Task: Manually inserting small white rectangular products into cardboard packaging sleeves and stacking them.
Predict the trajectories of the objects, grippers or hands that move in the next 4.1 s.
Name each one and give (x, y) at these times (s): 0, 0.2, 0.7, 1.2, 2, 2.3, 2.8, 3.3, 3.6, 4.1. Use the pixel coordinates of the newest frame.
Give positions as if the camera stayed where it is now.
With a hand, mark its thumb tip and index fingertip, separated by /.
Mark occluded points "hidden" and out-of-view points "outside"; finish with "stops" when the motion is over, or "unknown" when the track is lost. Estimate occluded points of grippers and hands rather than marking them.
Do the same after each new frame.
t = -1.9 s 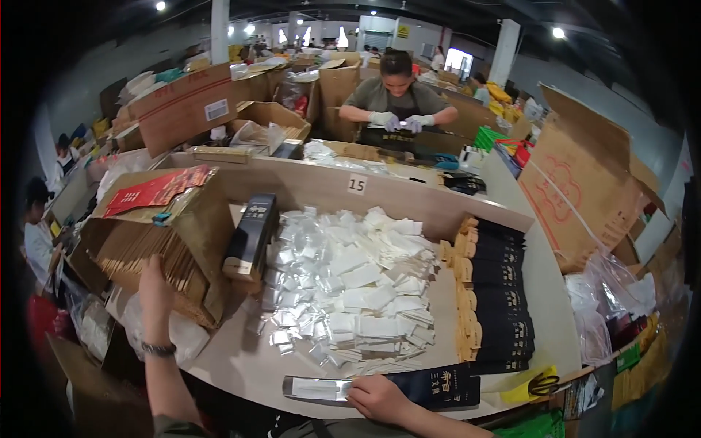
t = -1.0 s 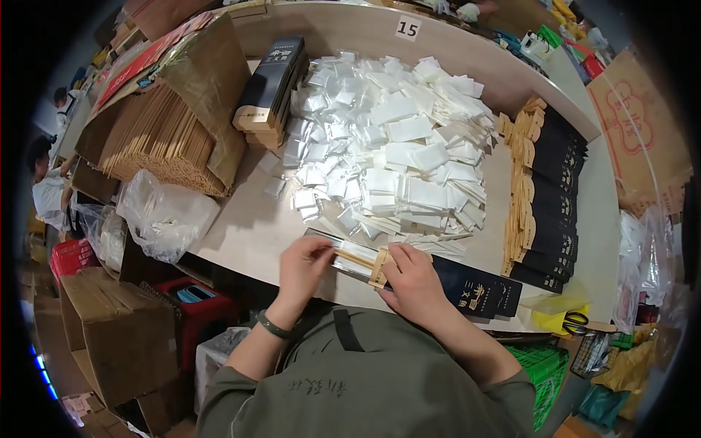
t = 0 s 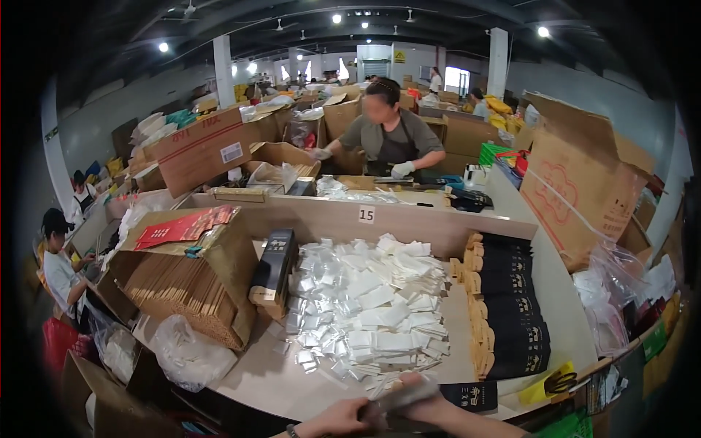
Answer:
metal scoop: (401, 399) (363, 392) (355, 412) (344, 408) (359, 404) (336, 401) (336, 401) (336, 401) (345, 391) (350, 409)
navy paper sleeve: (458, 396) (444, 392) (440, 386) (408, 393) (408, 393) (408, 393) (408, 393) (425, 394) (418, 394) (430, 391)
pair of wooden chopsticks: hidden hidden hidden hidden hidden hidden hidden (314, 399) (349, 397) hidden
white napkin packet: hidden hidden hidden hidden (399, 336) (338, 398) (340, 398) (336, 402) (351, 392) hidden
small clear plastic packet: hidden hidden hidden (289, 350) (343, 401) hidden hidden hidden hidden hidden
left hand: (371, 424)/(367, 410) (339, 414)/(330, 398) (324, 419)/(330, 399) (293, 362)/(288, 342) (342, 402)/(336, 390) (243, 322)/(236, 311) (192, 285)/(190, 278) (282, 394)/(282, 392) (333, 396)/(333, 391) (339, 413)/(341, 389)
right hand: (390, 402)/(396, 395) (388, 395)/(397, 395) (390, 397)/(395, 396) (433, 369)/(433, 365) (405, 341)/(410, 341) (354, 399)/(359, 397) (355, 407)/(357, 395) (384, 421)/(387, 406) (377, 419)/(379, 404) (378, 415)/(373, 408)

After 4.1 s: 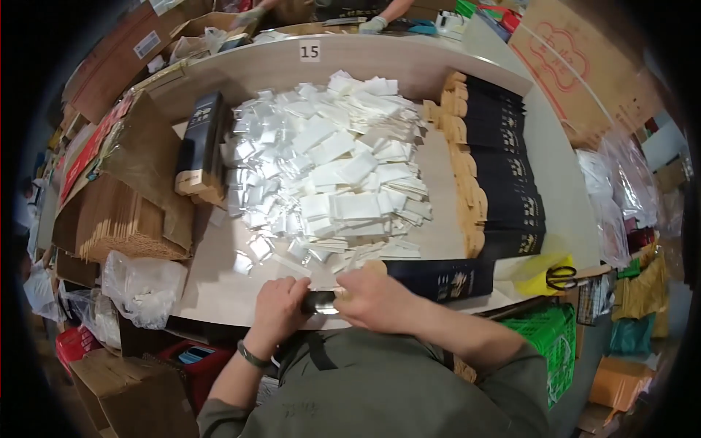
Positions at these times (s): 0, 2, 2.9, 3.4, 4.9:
metal scoop: (321, 302) (309, 296) (309, 296) (309, 296) (318, 257)
white napkin packet: hidden hidden (357, 202) (309, 294) hidden
small clear plastic packet: hidden (246, 255) (312, 294) hidden hidden
left hand: (310, 308)/(305, 278) (252, 266)/(240, 251) (180, 241)/(170, 233) (120, 203)/(117, 197) (301, 295)/(291, 280)
right hand: (354, 308)/(347, 300) (362, 253)/(362, 246) (369, 210)/(374, 208) (336, 290)/(336, 287) (431, 236)/(444, 231)

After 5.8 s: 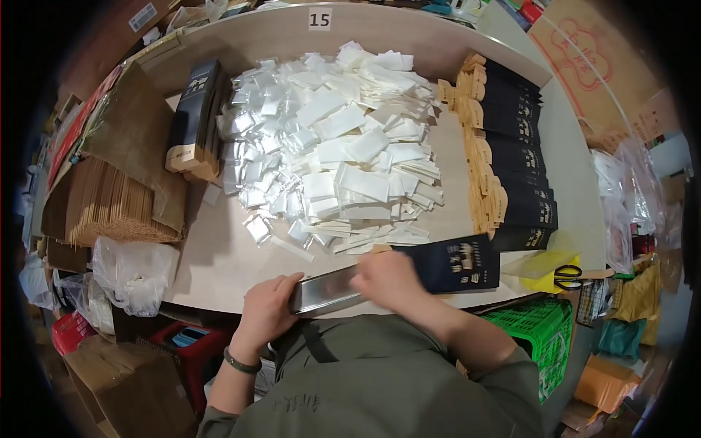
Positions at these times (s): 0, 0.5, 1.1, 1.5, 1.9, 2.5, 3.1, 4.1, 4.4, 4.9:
metal scoop: (329, 291) (306, 289) (309, 289) (281, 294) (281, 294) (281, 294) (299, 279) (429, 306) (342, 255) (325, 286)
navy paper sleeve: (433, 268) (401, 275) (401, 275) (401, 275) (401, 275) (401, 275) (413, 271) hidden hidden hidden
navy paper sleeve: hidden hidden hidden hidden hidden hidden hidden (461, 279) (449, 276) (424, 275)
pair of wooden chopsticks: hidden hidden hidden hidden hidden (208, 246) (312, 277) hidden hidden hidden
white napkin packet: hidden hidden hidden hidden (371, 186) (287, 285) (311, 282) hidden hidden hidden
small clear plastic packet: (257, 228) (257, 231) (310, 288) (310, 287) (310, 287) hidden hidden hidden hidden hidden
thin white toothpick packet: hidden hidden (424, 203) (421, 187) hidden hidden hidden hidden hidden hidden
left hand: (304, 307)/(305, 278) (262, 244)/(251, 222) (294, 283)/(293, 278) (244, 262)/(232, 249) (114, 198)/(112, 192) (182, 286)/(186, 282) (296, 278)/(292, 272) (378, 326)/(380, 300) (318, 293)/(305, 271) (311, 306)/(306, 269)
right hand: (356, 278)/(365, 278) (429, 203)/(437, 199) (432, 213)/(435, 208) (420, 186)/(423, 177) (386, 190)/(391, 187) (310, 289)/(311, 283) (349, 301)/(346, 280) (388, 293)/(379, 260) (373, 274)/(389, 267) (355, 272)/(363, 272)

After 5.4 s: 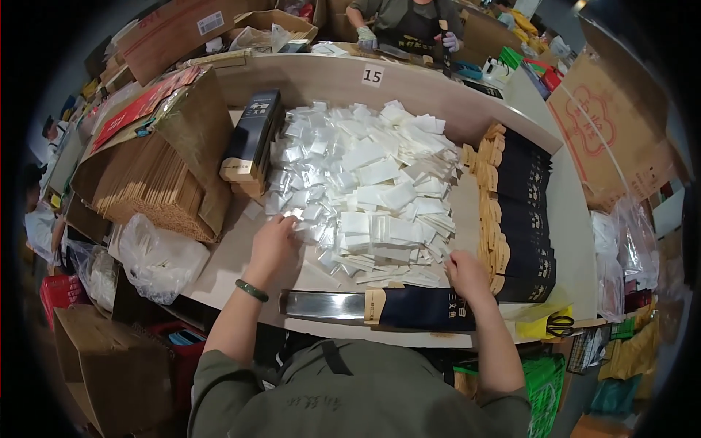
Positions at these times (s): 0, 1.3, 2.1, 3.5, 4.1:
metal scoop: (323, 306) (323, 306) (323, 306) (352, 290) (313, 305)
navy paper sleeve: hidden hidden hidden (448, 304) (406, 314)
left hand: (298, 237)/(295, 224) (160, 183)/(161, 178) (286, 299)/(286, 298) (328, 319)/(323, 297) (301, 274)/(291, 240)
right hand: (445, 262)/(451, 263) (347, 311)/(347, 307) (376, 330)/(382, 312) (390, 313)/(406, 312) (414, 282)/(417, 278)

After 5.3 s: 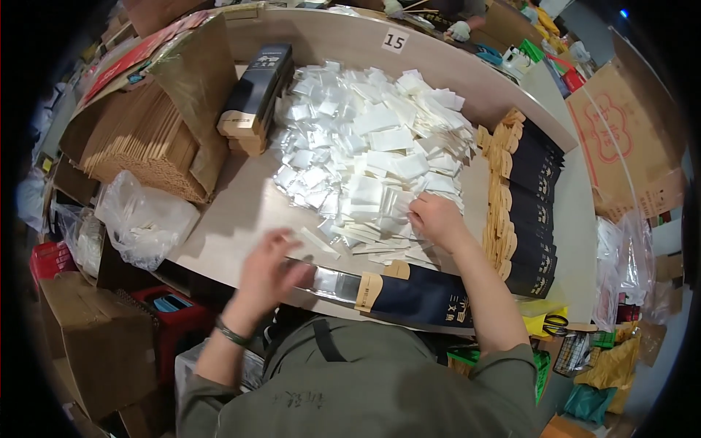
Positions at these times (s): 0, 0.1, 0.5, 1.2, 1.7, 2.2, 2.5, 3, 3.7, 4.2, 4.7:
metal scoop: (329, 284) (329, 284) (329, 284) (329, 284) (330, 263) (356, 283) (417, 302) (349, 272) (315, 279) (330, 282) (319, 273)
navy paper sleeve: (416, 298) (416, 298) (416, 298) (428, 292) (427, 286) (494, 283) hidden hidden hidden hidden hidden
navy paper sleeve: hidden hidden hidden hidden hidden hidden (463, 290) (445, 292) (411, 289) stops
pair of wooden chopsticks: hidden hidden hidden (302, 275) (333, 271) hidden hidden hidden hidden hidden hidden
white napkin packet: (399, 205) (400, 204) (322, 270) (319, 276) (335, 268) hidden hidden hidden hidden hidden hidden
small clear plastic packet: hidden hidden hidden hidden hidden hidden hidden hidden (292, 181) (320, 278) (320, 276)
left hand: (293, 259)/(286, 244) (226, 202)/(220, 185) (155, 132)/(155, 131) (240, 268)/(242, 267) (317, 264)/(316, 255) (313, 286)/(314, 268) (370, 330)/(375, 306) (318, 298)/(314, 267) (286, 194)/(285, 179) (317, 281)/(312, 263) (276, 209)/(269, 192)
right hand: (413, 215)/(417, 212) (414, 218)/(418, 216) (346, 276)/(350, 273) (368, 311)/(376, 294) (366, 302)/(371, 282) (388, 285)/(390, 279) (407, 308)/(419, 279) (380, 279)/(388, 282) (419, 263)/(424, 257) (404, 204)/(405, 200) (403, 204)/(407, 202)

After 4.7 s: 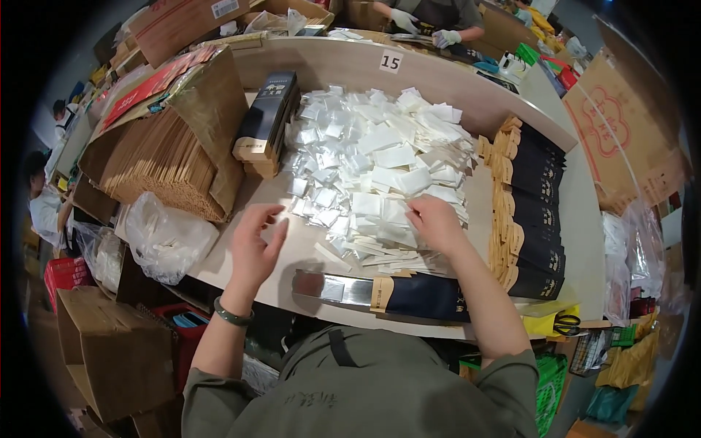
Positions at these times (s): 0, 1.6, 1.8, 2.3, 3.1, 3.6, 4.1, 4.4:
metal scoop: (334, 289) (334, 289) (337, 272) (347, 293) (361, 286) (332, 298) stops
navy paper sleeve: (421, 298) (442, 301) (437, 297) (451, 291) hidden hidden hidden hidden
navy paper sleeve: hidden hidden hidden hidden (456, 300) (422, 299) stops
pair of wooden chopsticks: hidden (331, 287) (347, 278) hidden hidden hidden hidden hidden
white napkin packet: (396, 214) (334, 282) (344, 275) hidden hidden hidden hidden hidden
small clear plastic packet: hidden hidden hidden hidden hidden hidden (312, 200) (326, 295)
left hand: (290, 227)/(283, 211) (296, 285)/(296, 280) (327, 277)/(327, 271) (332, 301)/(331, 271) (329, 310)/(329, 279) (325, 265)/(318, 232) (313, 209)/(316, 201) (318, 290)/(314, 276)
right hand: (410, 219)/(413, 217) (380, 317)/(386, 303) (374, 311)/(379, 292) (386, 294)/(388, 286) (393, 290)/(402, 295) (429, 242)/(436, 242) (456, 254)/(462, 255) (438, 258)/(443, 258)

